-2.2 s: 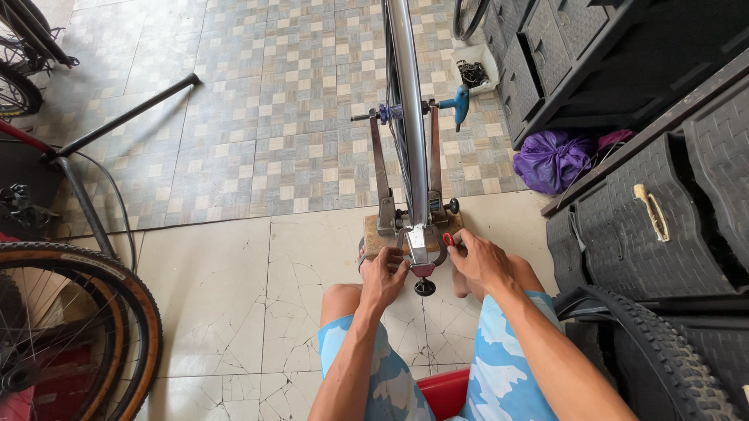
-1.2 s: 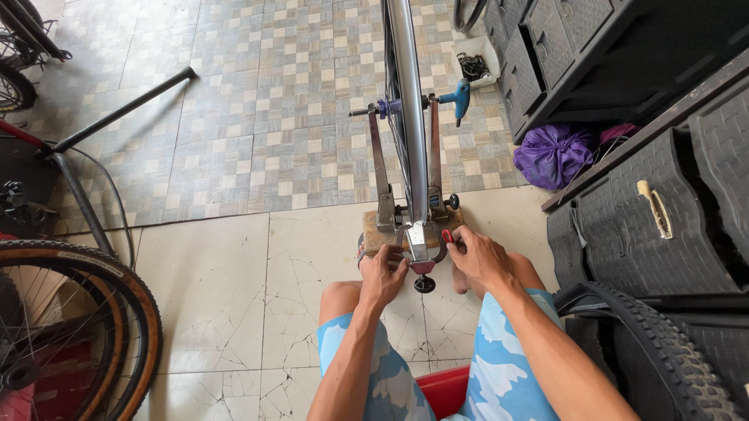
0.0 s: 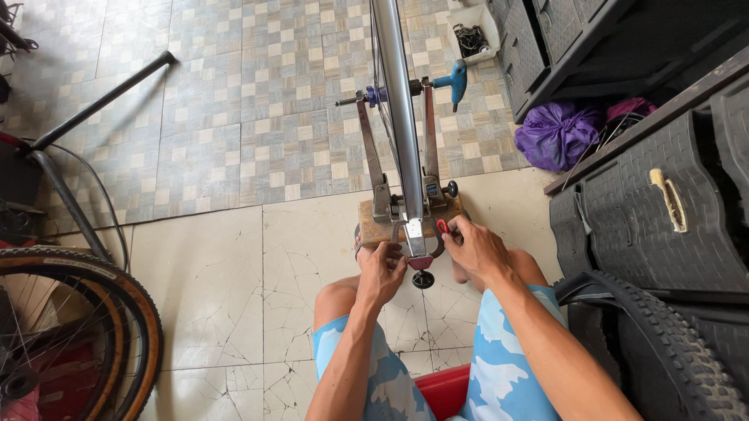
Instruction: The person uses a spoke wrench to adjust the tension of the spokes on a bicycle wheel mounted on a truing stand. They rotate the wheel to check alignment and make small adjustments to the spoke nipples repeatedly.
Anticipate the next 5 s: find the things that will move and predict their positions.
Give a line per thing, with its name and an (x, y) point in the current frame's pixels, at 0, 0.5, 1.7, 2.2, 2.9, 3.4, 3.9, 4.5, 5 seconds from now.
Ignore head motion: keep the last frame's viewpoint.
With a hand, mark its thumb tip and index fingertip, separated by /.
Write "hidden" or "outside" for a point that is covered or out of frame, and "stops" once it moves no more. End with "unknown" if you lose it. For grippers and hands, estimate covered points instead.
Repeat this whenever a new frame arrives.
red spoke wrench: (442, 227) (456, 231) hidden hidden (455, 201) (457, 228) (451, 223) stops
left hand: (406, 258)/(397, 249) (398, 237)/(387, 226) (408, 232)/(388, 204) (408, 235)/(388, 206) (395, 232)/(391, 206) (393, 234)/(393, 207) (391, 230)/(394, 206) (399, 229)/(396, 207) (399, 236)/(395, 211)
right hand: (445, 236)/(452, 232) (463, 222)/(468, 212) (415, 252)/(419, 241) (419, 259)/(436, 245) (456, 204)/(453, 183) (458, 227)/(455, 216) (454, 224)/(454, 220) (454, 224)/(455, 221) (448, 225)/(451, 223)

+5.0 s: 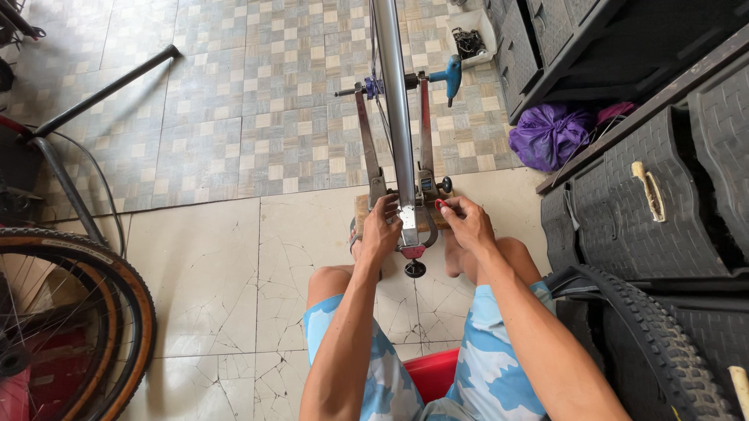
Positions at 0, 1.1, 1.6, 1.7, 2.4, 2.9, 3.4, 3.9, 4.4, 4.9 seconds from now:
left hand: (396, 218)/(393, 194) (395, 219)/(393, 199) (348, 212)/(382, 207) (346, 214)/(380, 208) (378, 215)/(385, 209) (404, 208)/(402, 195) (403, 179)/(402, 174) (406, 199)/(397, 181) (403, 190)/(399, 185) (404, 181)/(394, 165)
right hand: (443, 208)/(446, 206) (441, 211)/(442, 209) (450, 201)/(446, 201) (455, 195)/(445, 199) (455, 193)/(443, 199) (447, 201)/(443, 208) stops

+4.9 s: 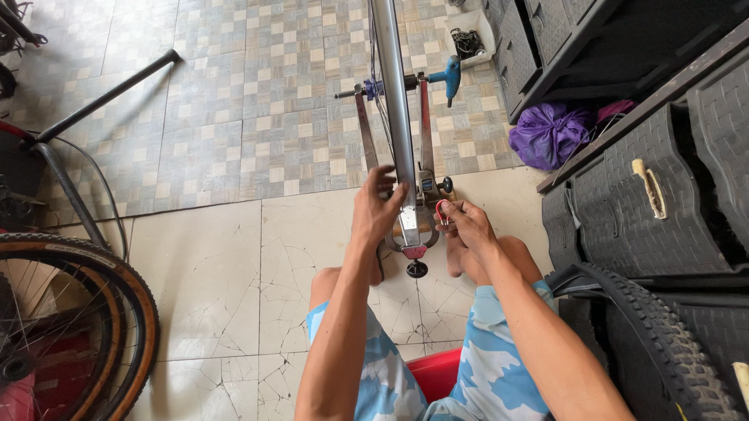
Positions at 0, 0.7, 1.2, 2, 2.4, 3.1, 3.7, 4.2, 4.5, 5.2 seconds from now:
red spoke wrench: (442, 212) (442, 212) (442, 212) (441, 213) (441, 213) (440, 214) (439, 213) (439, 212) (438, 213) (437, 192)
left hand: (403, 184)/(393, 168) (401, 183)/(397, 176) (394, 157)/(385, 145) (397, 175)/(395, 166) (405, 211)/(396, 195) (402, 193)/(394, 179) (398, 170)/(395, 167) (395, 158)/(393, 159) (400, 195)/(397, 190) (384, 199)/(389, 187)
right hand: (447, 204)/(443, 210) (447, 204)/(443, 211) (446, 204)/(443, 210) (445, 205)/(442, 212) (444, 206)/(441, 213) (443, 206)/(440, 212) (443, 205)/(440, 211) (442, 206)/(440, 212) (442, 205)/(438, 212) (439, 195)/(436, 195)

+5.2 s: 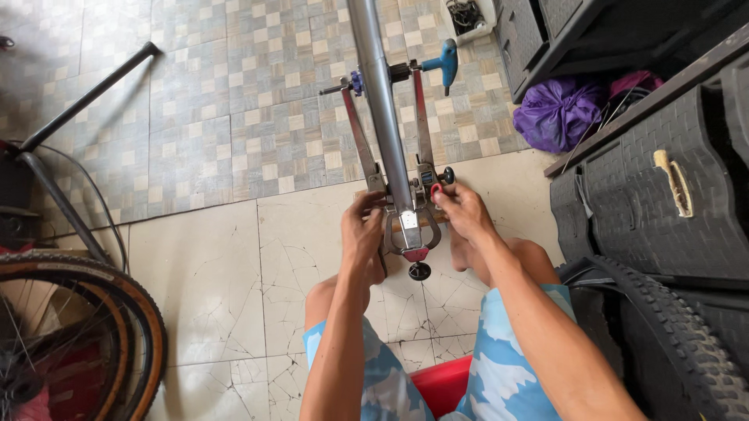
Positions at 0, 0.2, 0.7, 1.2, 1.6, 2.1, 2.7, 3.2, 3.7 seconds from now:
bicycle wheel with silver rim and purple hub: (376, 82) (375, 82) (370, 88) (368, 89) (365, 95) (367, 91) (373, 88) (372, 87) (370, 94)
red spoke wrench: (437, 192) (422, 186) (416, 191) (420, 187) (419, 188) (415, 191) (410, 199) (410, 192) hidden
left hand: (378, 207)/(383, 192) (378, 200)/(380, 195) (400, 193)/(393, 193) (396, 198)/(394, 198) (394, 195)/(391, 196) (397, 195)/(392, 197) (398, 199)/(398, 194) (400, 197)/(394, 197) (392, 196)/(390, 206)
right hand: (438, 195)/(436, 194) (425, 193)/(424, 191) (418, 192)/(422, 196) (420, 188)/(423, 193) (420, 190)/(422, 194) (416, 195)/(420, 200) (407, 204)/(407, 204) (407, 200)/(407, 197) (405, 201)/(400, 193)

